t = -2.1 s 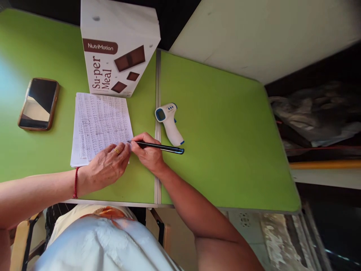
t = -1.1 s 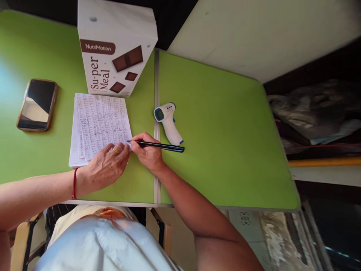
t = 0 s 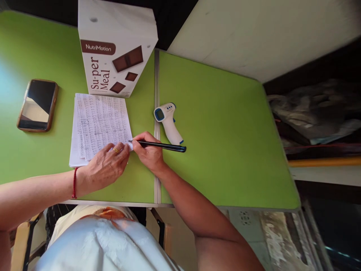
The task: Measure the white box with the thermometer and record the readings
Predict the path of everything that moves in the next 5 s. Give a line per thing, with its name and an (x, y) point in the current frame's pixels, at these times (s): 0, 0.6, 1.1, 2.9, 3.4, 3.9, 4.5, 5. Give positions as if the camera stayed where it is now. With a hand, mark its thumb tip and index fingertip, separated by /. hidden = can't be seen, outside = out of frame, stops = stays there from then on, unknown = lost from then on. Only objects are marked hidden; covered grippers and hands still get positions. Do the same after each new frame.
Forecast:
white NutriMotion Super Meal box: (115, 53) (115, 53) (115, 53) (115, 53) (113, 62) (111, 71) (114, 86) (116, 89)
white and blue infrared thermometer: (168, 122) (168, 122) (168, 122) (168, 122) (167, 117) (178, 113) (132, 138) (127, 142)
black pen: (158, 145) (160, 145) (158, 145) (138, 141) stops
right hand: (132, 141)/(133, 144) (134, 141)/(135, 144) (133, 141)/(135, 145) (147, 134)/(133, 124) (163, 124)/(173, 116) (166, 118)/(169, 114) (126, 144)/(120, 145) (120, 150)/(117, 151)

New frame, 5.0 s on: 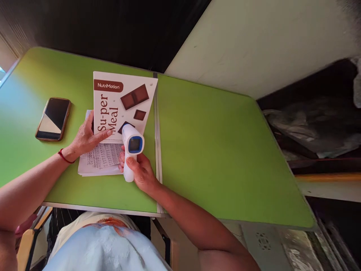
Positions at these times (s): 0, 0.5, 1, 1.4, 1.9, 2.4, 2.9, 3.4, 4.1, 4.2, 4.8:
white NutriMotion Super Meal box: (122, 105) (124, 106) (123, 106) (124, 106) (123, 106) (123, 104) (123, 104) (120, 99) (108, 93) (106, 95) (103, 87)
white and blue infrared thermometer: (132, 150) (133, 150) (133, 150) (132, 149) (132, 149) (134, 149) (132, 151) (148, 145) (167, 131) (167, 132) (168, 135)
left hand: (114, 132)/(106, 118) (114, 133)/(105, 117) (113, 133)/(104, 116) (113, 134)/(104, 116) (114, 134)/(106, 117) (113, 133)/(104, 117) (111, 138)/(106, 125) (107, 133)/(101, 116) (98, 124)/(87, 110) (96, 120)/(81, 107) (123, 163)/(119, 157)
right hand: (126, 157)/(122, 159) (126, 157)/(122, 159) (126, 158)/(121, 158) (125, 158)/(121, 158) (126, 158)/(121, 159) (128, 157)/(123, 157) (126, 158)/(122, 158) (141, 151)/(138, 149) (162, 138)/(170, 131) (159, 137)/(167, 129) (143, 150)/(141, 138)

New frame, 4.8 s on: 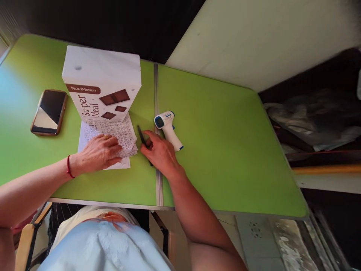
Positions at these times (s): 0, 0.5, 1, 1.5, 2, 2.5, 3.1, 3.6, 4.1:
black pen: (144, 144) (150, 137) (159, 146) (157, 147) stops
left hand: (121, 158)/(118, 152) (115, 155)/(123, 152) (116, 161)/(126, 152) stops
right hand: (142, 145)/(140, 133) (148, 137)/(151, 124) (147, 136)/(140, 134) (134, 143)/(135, 145) (132, 143)/(133, 145) (132, 144)/(133, 146) (133, 143)/(135, 146) stops

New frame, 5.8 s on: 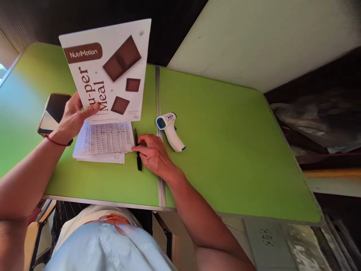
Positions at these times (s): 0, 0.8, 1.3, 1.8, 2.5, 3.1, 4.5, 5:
white NutriMotion Super Meal box: (109, 75) (126, 97) (125, 97) (126, 97) (126, 97) (127, 98) (117, 84) (110, 86)
white and blue infrared thermometer: (170, 130) (169, 126) (141, 139) (138, 141) (135, 142) (133, 142) (165, 124) (167, 129)
left hand: (101, 108)/(98, 96) (113, 122)/(111, 112) (114, 130)/(110, 112) (114, 130)/(110, 113) (115, 129)/(111, 113) (114, 130)/(110, 111) (103, 117)/(92, 95) (111, 128)/(101, 127)
right hand: (140, 149)/(129, 152) (162, 136)/(170, 129) (140, 147)/(131, 143) unknown

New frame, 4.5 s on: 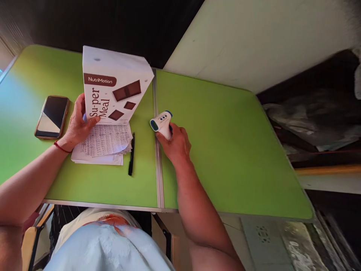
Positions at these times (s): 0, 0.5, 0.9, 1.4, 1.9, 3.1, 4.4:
black pen: (132, 154) (132, 154) (148, 145) (155, 150) stops
left hand: (102, 119)/(90, 97) (109, 130)/(100, 129) (116, 152)/(127, 149) (117, 159)/(127, 152) (125, 172)/(128, 151) stops
right hand: (156, 132)/(165, 126) (131, 149)/(140, 137) (146, 144)/(140, 131) (145, 140)/(137, 140) (132, 147)/(133, 149) (133, 148)/(133, 150) (135, 147)/(136, 149)

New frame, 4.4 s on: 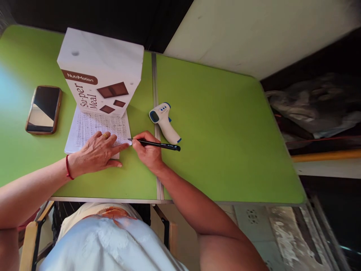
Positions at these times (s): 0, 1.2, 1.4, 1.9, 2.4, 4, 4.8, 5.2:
white NutriMotion Super Meal box: (102, 75) (102, 75) (102, 75) (102, 75) (102, 75) hidden hidden (109, 87)
black pen: (155, 144) (154, 143) (152, 143) (155, 143) (155, 143) (138, 153) stops
right hand: (133, 140)/(134, 142) (133, 139)/(133, 141) (132, 138)/(133, 141) (134, 139)/(135, 142) (134, 139)/(135, 143) (135, 139)/(127, 144) (136, 139)/(126, 142) (138, 137)/(127, 135)

